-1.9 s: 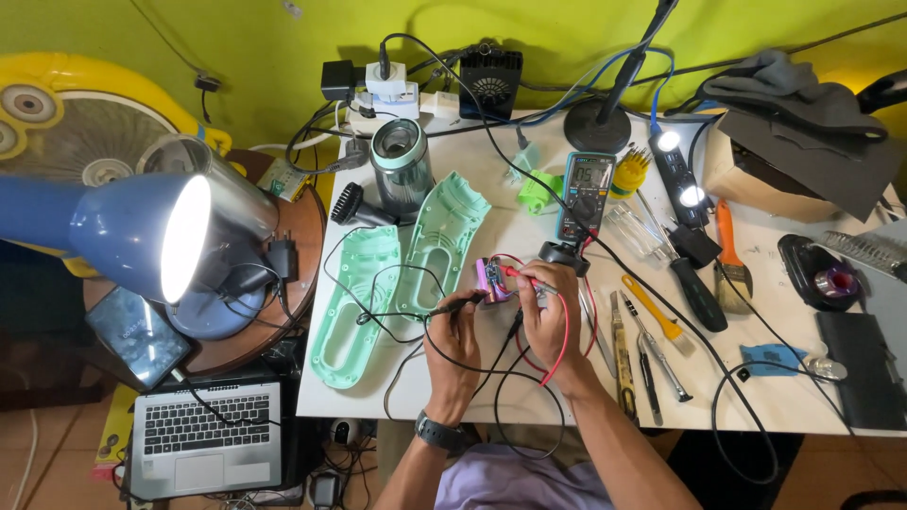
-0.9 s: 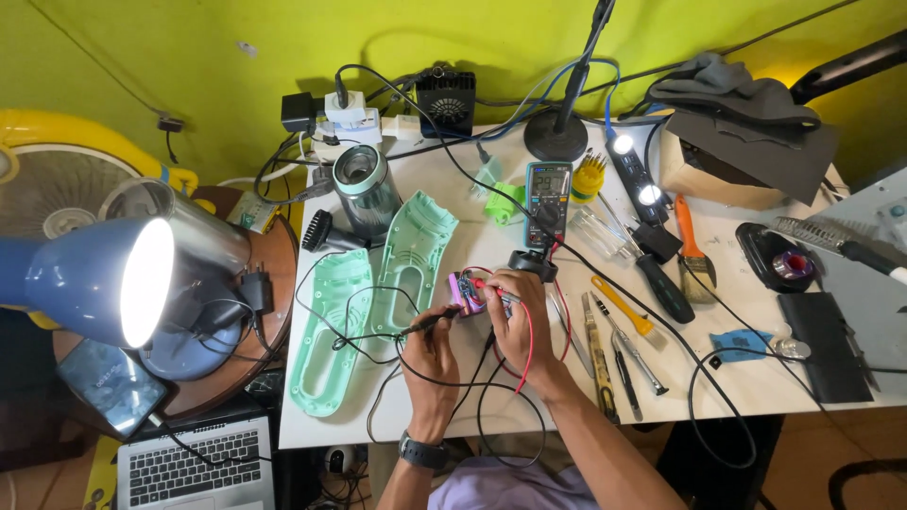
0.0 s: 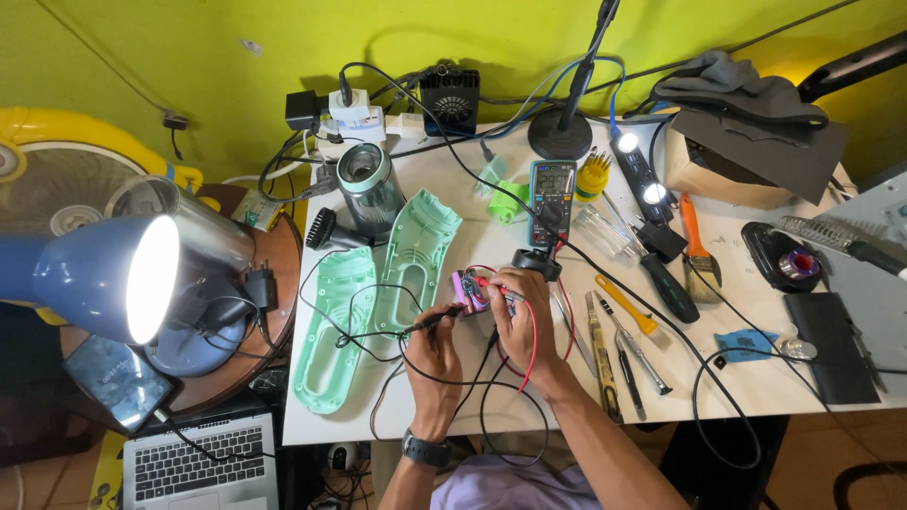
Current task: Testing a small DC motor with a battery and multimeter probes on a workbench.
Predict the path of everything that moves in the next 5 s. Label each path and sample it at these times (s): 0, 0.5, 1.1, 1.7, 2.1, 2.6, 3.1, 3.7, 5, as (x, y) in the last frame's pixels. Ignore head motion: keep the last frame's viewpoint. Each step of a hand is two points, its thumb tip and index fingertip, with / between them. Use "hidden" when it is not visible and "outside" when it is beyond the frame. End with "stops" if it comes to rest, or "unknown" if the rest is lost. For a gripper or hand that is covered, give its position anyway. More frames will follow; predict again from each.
black multimeter probe: (432, 320) (432, 320) (432, 320) (432, 320) (432, 319) (431, 320) (432, 319) (416, 309) (425, 301)
left hand: (443, 322)/(447, 310) (443, 321)/(448, 311) (443, 321)/(448, 311) (442, 321)/(447, 311) (442, 321)/(447, 310) (442, 322)/(447, 310) (442, 321)/(447, 310) (438, 321)/(445, 290) (437, 307)/(454, 314)
right hand: (494, 289)/(491, 280) (495, 289)/(492, 279) (495, 287)/(492, 279) (494, 288)/(491, 280) (495, 288)/(492, 280) (495, 289)/(492, 280) (493, 289)/(492, 281) (470, 304)/(469, 302) (476, 316)/(470, 311)

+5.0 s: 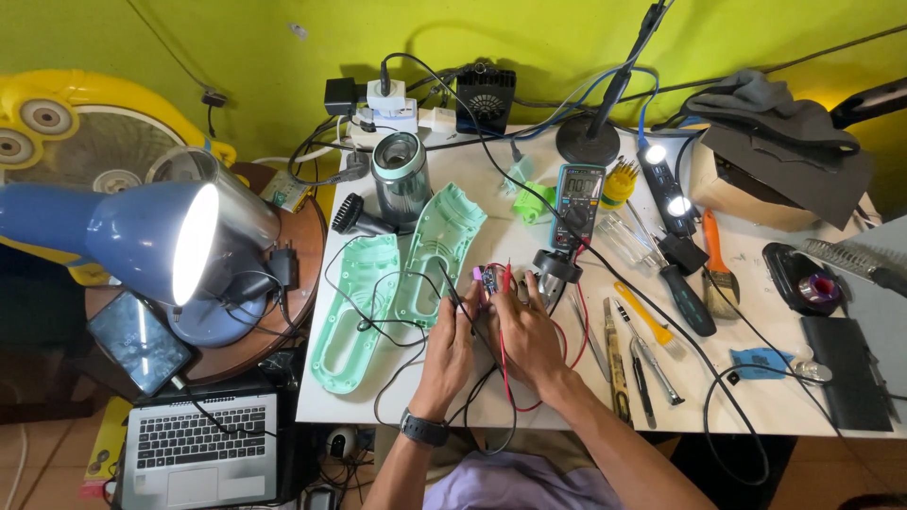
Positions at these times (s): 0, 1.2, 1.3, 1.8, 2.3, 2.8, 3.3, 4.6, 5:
red multimeter probe: (506, 283) (504, 281) (504, 281) (504, 282) (534, 275) (524, 285) (524, 292) stops
black multimeter probe: (452, 290) (440, 292) (440, 292) (441, 293) (424, 291) (448, 279) (452, 280) (460, 284) (461, 284)
left hand: (464, 297)/(479, 306) (454, 297)/(472, 304) (455, 296)/(473, 303) (454, 297)/(473, 304) (459, 306)/(466, 298) (459, 280)/(458, 267) (465, 282)/(461, 269) (469, 287)/(468, 274) (468, 287)/(468, 273)
right hand: (496, 311)/(490, 307) (481, 310)/(482, 303) (481, 311)/(482, 303) (483, 311)/(483, 303) (521, 311)/(512, 282) (512, 280)/(514, 266) (507, 282)/(512, 278) stops

